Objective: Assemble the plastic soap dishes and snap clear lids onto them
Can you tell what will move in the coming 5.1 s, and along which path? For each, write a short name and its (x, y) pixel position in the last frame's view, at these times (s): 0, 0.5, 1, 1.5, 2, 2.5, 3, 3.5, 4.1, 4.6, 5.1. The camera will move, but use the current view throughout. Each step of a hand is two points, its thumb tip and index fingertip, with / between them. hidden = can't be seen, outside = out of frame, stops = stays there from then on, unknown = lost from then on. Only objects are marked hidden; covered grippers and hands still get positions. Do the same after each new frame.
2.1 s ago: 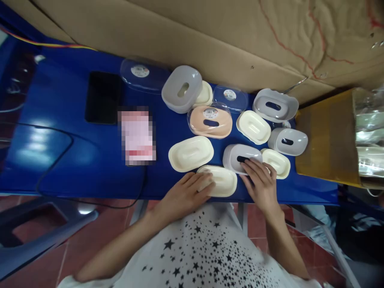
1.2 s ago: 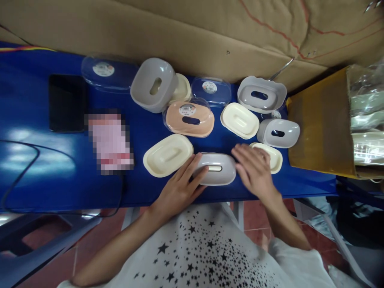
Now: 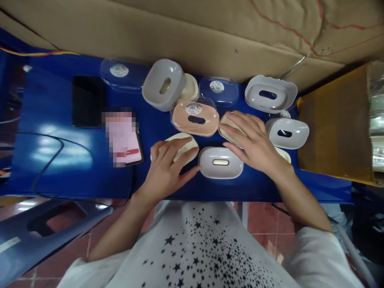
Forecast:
gray slotted soap dish tray: (221, 162) (219, 162) (217, 163) (224, 158) (166, 147) stops
peach slotted soap dish tray: (196, 119) (196, 119) (196, 119) (196, 119) (196, 119) (196, 119) (196, 119) (196, 119) (216, 119) (223, 145) (222, 143)
cream soap dish base: (180, 149) (171, 153) (171, 153) (176, 167) (215, 182) (218, 182) (216, 181) (223, 181) (218, 179) stops
cream soap dish base: (233, 129) (238, 130) (238, 130) (238, 130) (238, 130) (235, 139) (227, 151) (221, 146) stops
clear lid with sticker: (193, 113) (205, 111) (221, 163) (228, 158) (165, 148) stops
left hand: (198, 165)/(198, 151) (205, 177)/(207, 170) (207, 176)/(210, 159) (185, 183)/(192, 176) (213, 197)/(224, 194) (210, 186)/(217, 179) (202, 193)/(207, 180) (216, 195)/(219, 186) (213, 195)/(215, 185) (211, 191)/(213, 184) (212, 197)/(215, 187)
right hand: (226, 144)/(217, 125) (204, 132)/(196, 104) (221, 179)/(219, 159) (229, 174)/(232, 157) (218, 162)/(217, 139) (236, 158)/(228, 150) (237, 171)/(223, 161) (255, 160)/(245, 147) (229, 136)/(220, 130) (231, 163)/(220, 155) (281, 141)/(280, 125)

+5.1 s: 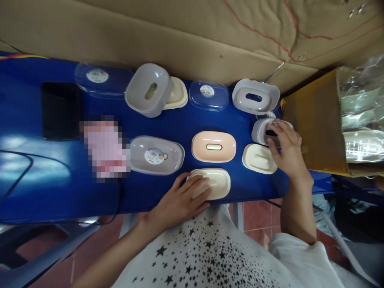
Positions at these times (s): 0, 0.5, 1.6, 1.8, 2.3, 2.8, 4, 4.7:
gray slotted soap dish tray: (156, 155) (156, 155) (156, 157) (163, 155) (192, 148) (220, 132) stops
peach slotted soap dish tray: (214, 146) (214, 146) (208, 145) (207, 125) (208, 100) stops
gray wavy-edged soap dish tray: (149, 90) (149, 90) (149, 90) (149, 90) (153, 87) (149, 143) (201, 169) (197, 160)
cream soap dish base: (210, 184) (210, 184) (210, 184) (210, 184) (210, 184) (210, 184) (201, 168) (199, 159)
clear lid with sticker: (155, 156) (155, 156) (154, 157) (161, 156) (193, 149) (223, 131) stops
clear lid with sticker: (208, 94) (206, 94) (207, 144) (207, 123) (204, 99) stops
clear lid with sticker: (101, 80) (101, 80) (101, 80) (101, 80) (101, 80) (101, 80) (101, 80) (123, 89)
left hand: (208, 201)/(210, 192) (217, 177)/(218, 165) (168, 171)/(165, 153) (178, 171)/(175, 151) (160, 114)/(151, 88) (140, 174)/(141, 163) (187, 188)/(191, 182) (128, 102)/(112, 64)
right hand: (269, 141)/(267, 125) (212, 115)/(204, 95) (216, 162)/(205, 143) (212, 141)/(205, 119) (203, 173)/(190, 160) (225, 164)/(213, 153) (220, 180)/(202, 177) (217, 178)/(208, 167)

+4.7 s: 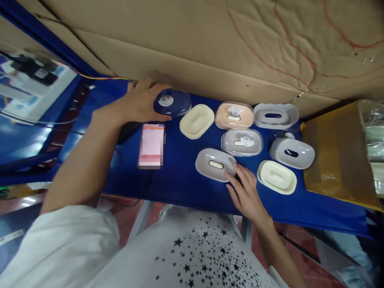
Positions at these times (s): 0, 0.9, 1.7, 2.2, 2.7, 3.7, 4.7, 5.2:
gray wavy-edged soap dish tray: (216, 165) (217, 172) (220, 181) (226, 177) (195, 113) stops
gray slotted soap dish tray: (293, 153) (293, 153) (293, 153) (293, 153) (293, 153) (284, 155) (220, 174) (210, 167)
cream soap dish base: (197, 121) (197, 121) (197, 121) (191, 161) (201, 174) (225, 174) (220, 176) (211, 166)
clear lid with sticker: (172, 102) (216, 171) (220, 180) (227, 175) (194, 110) stops
left hand: (174, 112)/(169, 86) (205, 182)/(219, 165) (213, 192)/(221, 159) (194, 180)/(199, 176) (196, 195)/(204, 193) (210, 192)/(222, 190) (203, 185)/(215, 171) (198, 180)/(206, 166)
right hand: (230, 186)/(225, 171) (226, 189)/(223, 175) (228, 198)/(227, 186) (225, 197)/(235, 186) (264, 162)/(269, 146) (269, 163)/(270, 158) (214, 194)/(202, 188) (268, 159)/(267, 145)

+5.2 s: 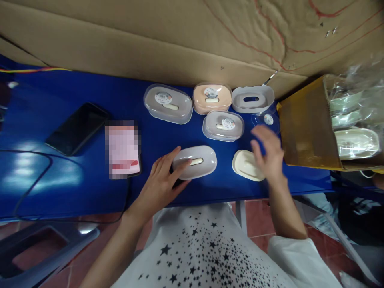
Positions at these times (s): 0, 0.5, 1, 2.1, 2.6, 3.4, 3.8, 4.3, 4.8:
gray slotted soap dish tray: (196, 162) (197, 159) (203, 162) (195, 151) (169, 138) stops
gray wavy-edged soap dish tray: (253, 99) (253, 99) (253, 99) (253, 99) (253, 104) (250, 149) (218, 167) (214, 166) (210, 164)
cream soap dish base: (248, 165) (248, 165) (248, 165) (243, 169) (227, 166) (213, 168) (210, 154) (213, 165) (209, 165)
clear lid with sticker: (265, 121) (258, 142) (247, 151) (194, 149) (167, 137) stops
clear lid with sticker: hidden hidden hidden (265, 107) (265, 107) (265, 107) (265, 107) (265, 107) (243, 145)
left hand: (186, 177)/(191, 162) (187, 173)/(192, 156) (192, 177)/(196, 153) (187, 169)/(200, 154) (193, 167)/(199, 147) (199, 181)/(205, 170) (201, 179)/(208, 158) (202, 180)/(207, 164) (198, 180)/(201, 158)
right hand: (251, 144)/(249, 130) (255, 153)/(263, 135) (252, 166)/(253, 150) (242, 173)/(238, 165) (252, 125)/(249, 113) (247, 162)/(253, 141) (225, 180)/(217, 165) (246, 136)/(248, 118) (244, 160)/(250, 138)

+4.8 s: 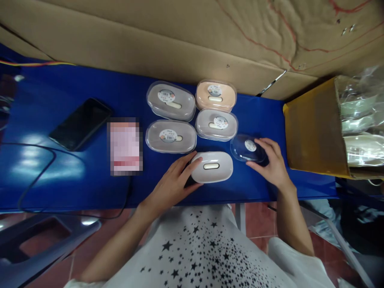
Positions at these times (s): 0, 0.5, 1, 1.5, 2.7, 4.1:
gray slotted soap dish tray: (172, 137) (172, 137) (172, 137) (172, 137) (174, 137) (221, 156)
gray wavy-edged soap dish tray: (212, 166) (214, 172) (217, 175) (216, 174) (260, 144) (256, 118)
clear lid with sticker: (170, 136) (170, 136) (170, 136) (170, 136) (171, 135) (223, 155)
clear lid with sticker: (248, 148) (211, 173) (215, 175) (214, 174) (262, 143) (258, 116)
black smartphone: (80, 124) (80, 124) (80, 124) (80, 124) (80, 124) (87, 114)
left hand: (199, 180)/(203, 158) (202, 184)/(205, 157) (204, 186)/(210, 163) (209, 190)/(213, 163) (175, 163)/(172, 139) (108, 120)/(72, 103)
right hand: (247, 163)/(254, 140) (217, 186)/(215, 167) (220, 187)/(221, 169) (219, 189)/(219, 168) (258, 157)/(268, 138) (220, 172)/(221, 152)

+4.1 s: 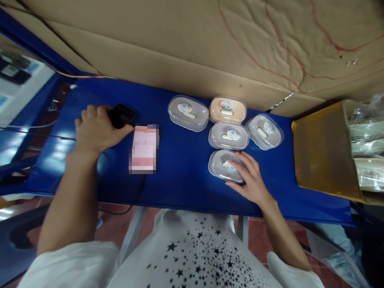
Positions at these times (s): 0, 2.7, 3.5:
gray slotted soap dish tray: (228, 166) (215, 175) (214, 173)
clear lid with sticker: (230, 165) (218, 174) (214, 172)
black smartphone: (118, 118) (108, 125) (106, 131)
white charging cable: (42, 125) hidden (37, 139)
right hand: (226, 181)/(228, 161) (222, 191)/(221, 174) (112, 138)/(89, 118)

